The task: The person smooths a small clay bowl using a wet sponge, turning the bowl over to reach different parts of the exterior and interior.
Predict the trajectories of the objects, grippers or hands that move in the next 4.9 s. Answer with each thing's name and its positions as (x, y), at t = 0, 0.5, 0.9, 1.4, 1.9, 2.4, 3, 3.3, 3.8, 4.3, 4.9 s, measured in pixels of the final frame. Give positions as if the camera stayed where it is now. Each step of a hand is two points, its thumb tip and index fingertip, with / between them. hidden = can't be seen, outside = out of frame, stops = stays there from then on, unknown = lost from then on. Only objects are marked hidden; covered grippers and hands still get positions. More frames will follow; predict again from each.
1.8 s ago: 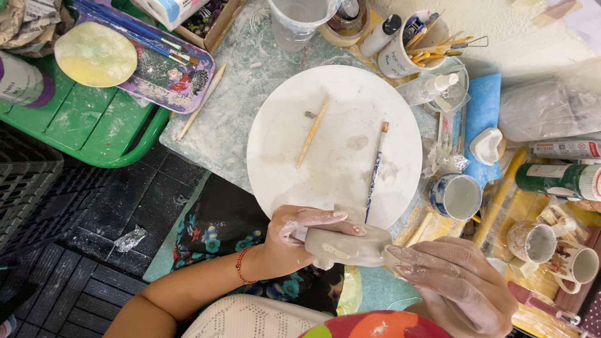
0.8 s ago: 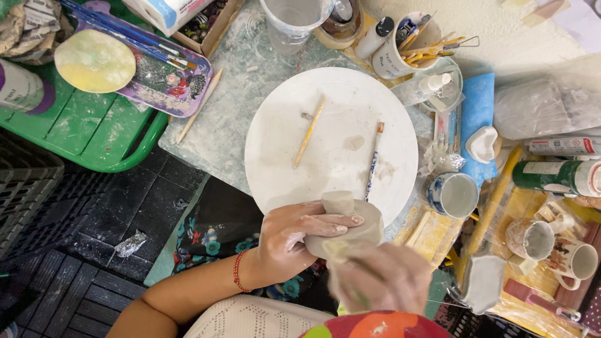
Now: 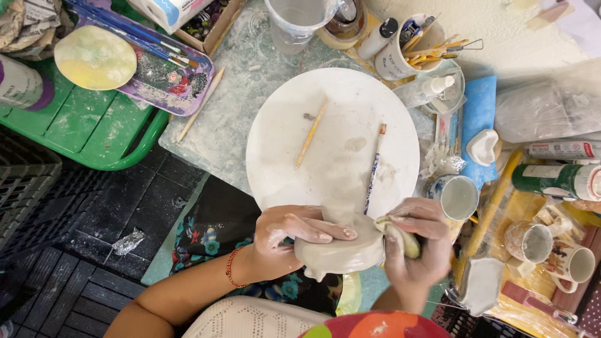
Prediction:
small gray clay bowl: (340, 246) (335, 243) (338, 247) (337, 255) (344, 240) (345, 252) (351, 244) (350, 253) (341, 250) (342, 247) (344, 246)
yellow-green sponge: (402, 238) (403, 255) (380, 284) (399, 261) (358, 285) (395, 265) (415, 272) (412, 269) (384, 269) (382, 274) (389, 283)
left hand: (332, 269)/(318, 235) (325, 272)/(313, 235) (331, 268)/(318, 242) (332, 271)/(316, 255) (331, 254)/(351, 244) (328, 251)/(357, 243) (344, 254)/(332, 214) (338, 262)/(336, 234) (328, 247)/(338, 238) (312, 242)/(343, 243) (329, 249)/(351, 242)
right hand: (384, 221)/(401, 216) (383, 233)/(395, 234) (370, 268)/(387, 273) (395, 251)/(398, 244) (338, 272)/(359, 273) (348, 279)/(398, 238) (375, 263)/(415, 245) (386, 286)/(421, 256) (383, 299)/(394, 276) (365, 286)/(385, 270) (369, 287)/(385, 260)

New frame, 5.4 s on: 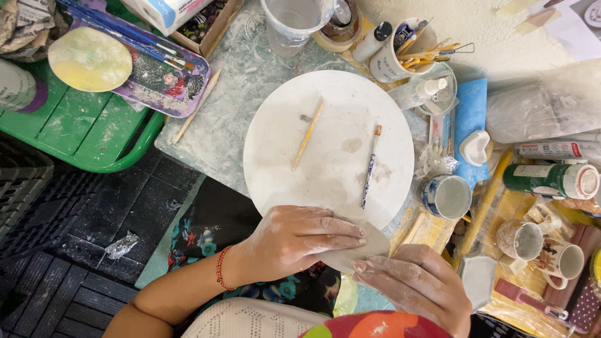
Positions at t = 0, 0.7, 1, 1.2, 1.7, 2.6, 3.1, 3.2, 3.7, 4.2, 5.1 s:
small gray clay bowl: (349, 244) (349, 240) (348, 238) (348, 237) (348, 234) (347, 231) (346, 227) (346, 223) (345, 215) (339, 209) (339, 209)
yellow-green sponge: hidden hidden hidden hidden hidden hidden (412, 254) (386, 265) (349, 264) (340, 265) (368, 277)
left hand: (329, 253)/(355, 242) (331, 243)/(356, 233) (330, 241)/(355, 230) (330, 239)/(354, 229) (335, 242)/(354, 226) (330, 234)/(349, 224) (337, 235)/(345, 221) (334, 231)/(346, 218) (333, 228)/(348, 213) (325, 227)/(342, 214) (320, 221)/(338, 210)
right hand: (368, 288)/(365, 261) (373, 276)/(371, 246) (386, 280)/(369, 246) (381, 281)/(372, 253) (386, 275)/(381, 248) (393, 278)/(389, 251) (386, 240)/(411, 230) (363, 254)/(381, 244) (339, 258)/(353, 250) (331, 258)/(346, 252) (349, 246)/(362, 236)

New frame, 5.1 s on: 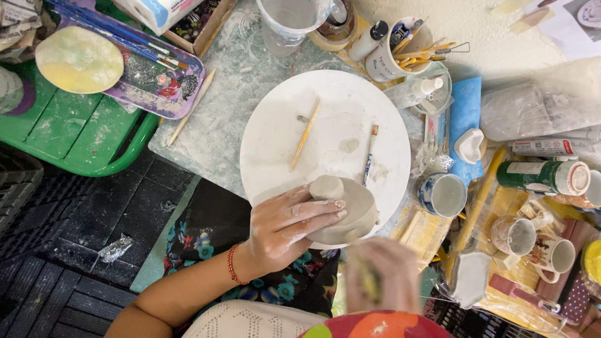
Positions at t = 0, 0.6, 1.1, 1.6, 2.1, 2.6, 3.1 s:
small gray clay bowl: (338, 211) (340, 210) (336, 246) (332, 245) (330, 246) (336, 229) (331, 226)
yellow-green sponge: (368, 279) (355, 267) (398, 259) (387, 284) (406, 274) (343, 251) (354, 255)
left hand: (320, 223)/(338, 212) (322, 228)/(344, 206) (323, 252)/(332, 230) (324, 258)/(333, 231) (321, 253)/(328, 228) (320, 242)/(341, 227) (327, 237)/(325, 216)
right hand: (349, 248)/(362, 238) (344, 253)/(364, 256) (358, 287)/(415, 242) (370, 283)/(384, 268) (375, 271)/(387, 259) (331, 255)/(343, 255) (340, 251)/(348, 231)

